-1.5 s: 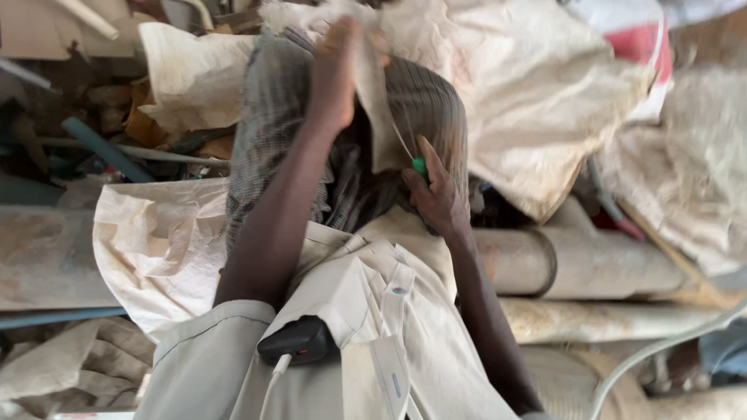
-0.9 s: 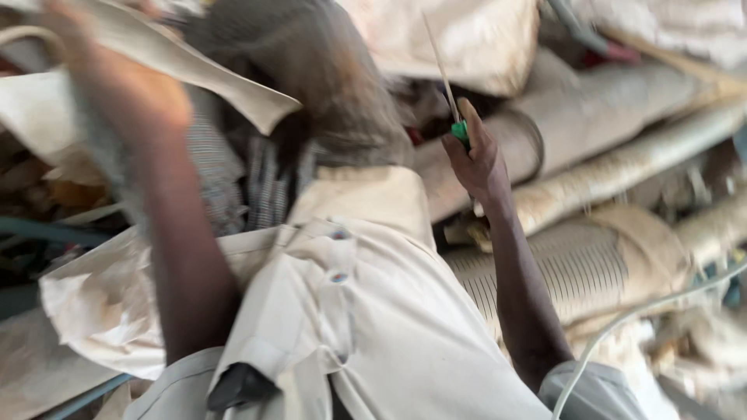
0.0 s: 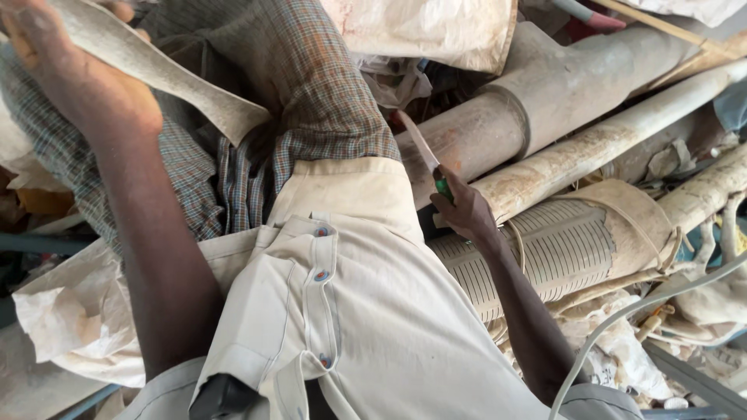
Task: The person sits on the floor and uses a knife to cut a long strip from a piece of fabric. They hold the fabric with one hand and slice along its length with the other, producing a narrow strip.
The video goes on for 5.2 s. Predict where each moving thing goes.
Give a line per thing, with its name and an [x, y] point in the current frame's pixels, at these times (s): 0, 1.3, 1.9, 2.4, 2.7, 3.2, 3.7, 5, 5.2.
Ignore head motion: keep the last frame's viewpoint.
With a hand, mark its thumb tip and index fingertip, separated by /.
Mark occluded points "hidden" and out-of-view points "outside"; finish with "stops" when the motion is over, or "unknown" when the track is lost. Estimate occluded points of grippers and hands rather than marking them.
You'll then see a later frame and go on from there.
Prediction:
knife with green handle: [430, 161] [426, 88] outside stops
long curved beige strip: [158, 68] [145, 59] [166, 38] [283, 41] [341, 67] [426, 95] [492, 102] [439, 138] hidden
left hand: [35, 23]/outside [24, 20]/outside outside [334, 65]/[349, 54] [376, 99]/[391, 105] [400, 122]/[420, 116] [299, 71]/[297, 47] [141, 26]/outside [136, 32]/[119, 3]
right hand: [436, 196]/[444, 165] [423, 121]/[436, 88] [405, 21]/outside [450, 97]/[398, 84] [445, 154]/[406, 171] [457, 181]/[437, 181] [488, 169]/[474, 167] [475, 152]/[470, 144] outside

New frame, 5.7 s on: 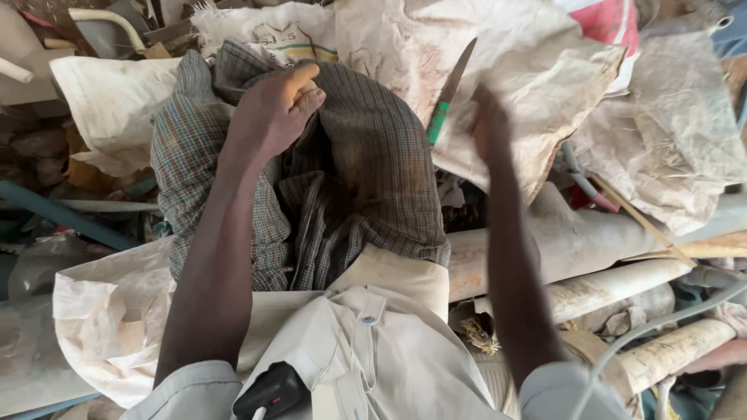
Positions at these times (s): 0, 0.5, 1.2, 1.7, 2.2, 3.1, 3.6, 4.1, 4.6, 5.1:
knife with green handle: [449, 91] [449, 91] [449, 91] [449, 91] [449, 91] [371, 17] outside outside [328, 13] outside
left hand: [321, 99]/[313, 70] [328, 108]/[318, 80] [272, 127]/[260, 101] [288, 132]/[277, 112] [286, 130]/[272, 106] [276, 119]/[266, 101] [271, 114]/[259, 90] [275, 114]/[265, 94] [272, 112]/[263, 88] [269, 117]/[257, 99]
right hand: [480, 97]/[474, 83] [442, 177]/[431, 181] [437, 145]/[439, 146] [422, 135]/[415, 137] [438, 120]/[434, 125] [401, 43]/[404, 39] outside outside [352, 19]/[343, 10] outside

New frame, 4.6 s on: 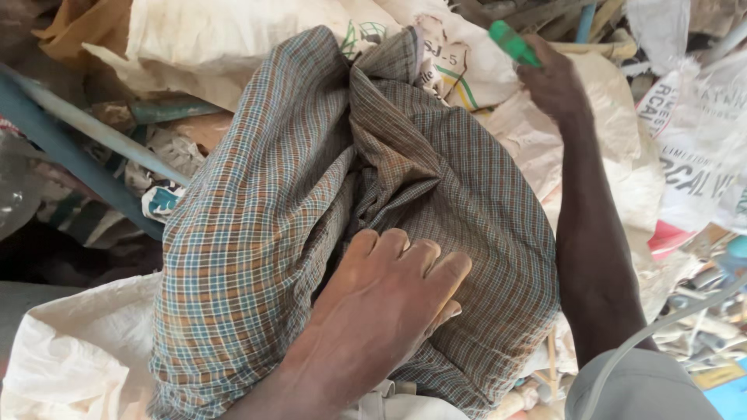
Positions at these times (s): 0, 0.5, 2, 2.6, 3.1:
knife with green handle: [507, 39] outside hidden hidden hidden
left hand: [453, 317]/[457, 263] [425, 280]/[420, 234] [439, 287]/[431, 235] [431, 279]/[422, 230] [436, 304]/[430, 260]
right hand: [521, 67]/[517, 38] outside unknown

